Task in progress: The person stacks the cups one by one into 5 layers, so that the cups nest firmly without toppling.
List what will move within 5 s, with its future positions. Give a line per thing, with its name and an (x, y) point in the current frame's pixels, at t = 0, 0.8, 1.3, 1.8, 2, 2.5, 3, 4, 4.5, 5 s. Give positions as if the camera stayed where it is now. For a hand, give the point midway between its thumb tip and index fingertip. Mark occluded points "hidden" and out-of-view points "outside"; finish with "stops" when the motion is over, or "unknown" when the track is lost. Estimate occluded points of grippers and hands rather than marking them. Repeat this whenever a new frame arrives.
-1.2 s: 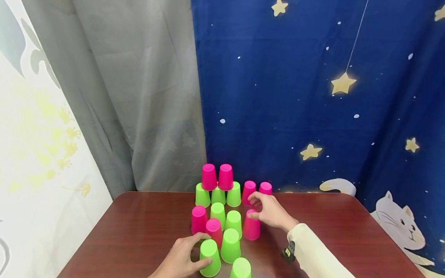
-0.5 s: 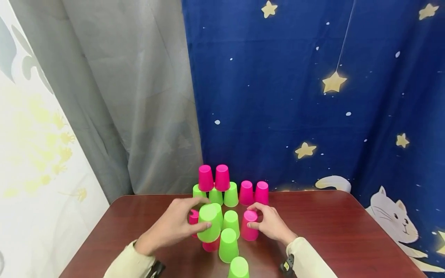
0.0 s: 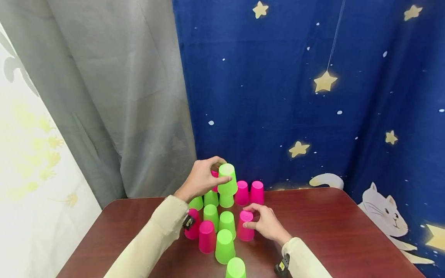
green plastic cup: (227, 179) (234, 173) stops
pink plastic cup: (245, 226) (245, 226) (246, 226) (245, 227) (245, 226) (246, 224) (248, 214) (251, 176) stops
left hand: (224, 174) (230, 166) (229, 169) (226, 167) (220, 165) (198, 178) (206, 228) (233, 272) (235, 273) (227, 267)
right hand: (239, 219) (238, 219) (238, 219) (238, 219) (238, 219) (238, 218) (243, 207) (247, 169) stops

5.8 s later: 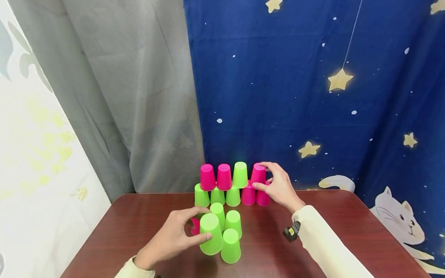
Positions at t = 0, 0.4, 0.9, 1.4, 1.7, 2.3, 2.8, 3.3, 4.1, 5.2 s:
green plastic cup: (211, 234) (206, 212) (210, 179) (210, 159) (212, 156) stops
green plastic cup: (231, 246) (231, 246) (231, 246) (229, 247) (228, 247) (229, 247) (230, 249) (230, 247) (235, 229) (230, 168)
left hand: (208, 227) (203, 204) (205, 173) (205, 151) (207, 148) (209, 150) (203, 152) (188, 174) (210, 224) (211, 229)
right hand: (252, 175) (238, 202) (225, 235) (224, 239) (223, 239) (224, 240) (224, 242) (225, 239) (231, 221) (226, 159)

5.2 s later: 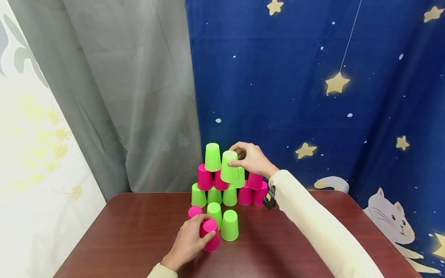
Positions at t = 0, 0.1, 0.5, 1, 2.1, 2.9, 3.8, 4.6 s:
green plastic cup: (229, 167) (229, 163) (230, 156) (231, 156) (234, 159) stops
pink plastic cup: (211, 236) (211, 235) (211, 236) (212, 235) (207, 232) (216, 203) (251, 156) (250, 157)
left hand: (208, 227) (208, 227) (209, 228) (209, 228) (204, 224) (213, 195) (247, 147) (246, 146)
right hand: (224, 159) (225, 155) (227, 147) (227, 148) (236, 155) (225, 217) stops

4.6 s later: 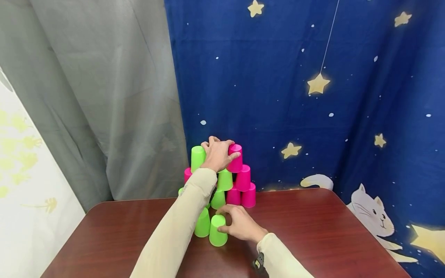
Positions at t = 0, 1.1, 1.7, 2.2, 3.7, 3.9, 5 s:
green plastic cup: (218, 231) (219, 230) (220, 226) (222, 217) (229, 158) (230, 152) (226, 136)
left hand: (233, 148) (197, 147) (177, 197) (182, 217) (179, 220) stops
right hand: (212, 223) (215, 223) (215, 220) (217, 210) (226, 149) (227, 142) (222, 126)

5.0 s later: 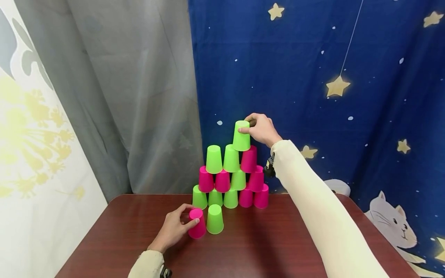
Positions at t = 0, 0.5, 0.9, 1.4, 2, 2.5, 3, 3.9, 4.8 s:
pink plastic cup: (197, 223) (197, 224) (197, 223) (197, 224) (193, 213) (202, 177) (218, 143) (221, 138) (221, 136)
left hand: (194, 216) (193, 216) (193, 216) (193, 217) (190, 205) (198, 170) (212, 133) (215, 128) (208, 135)
right hand: (238, 126) (238, 128) (237, 127) (245, 126) (257, 164) (222, 206) (209, 214) stops

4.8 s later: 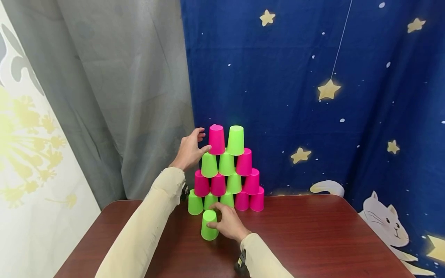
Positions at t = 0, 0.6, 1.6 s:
green plastic cup: (209, 225) (216, 218) (227, 176)
left hand: (203, 138) (182, 174) (195, 242)
right hand: (204, 218) (209, 211) (221, 171)

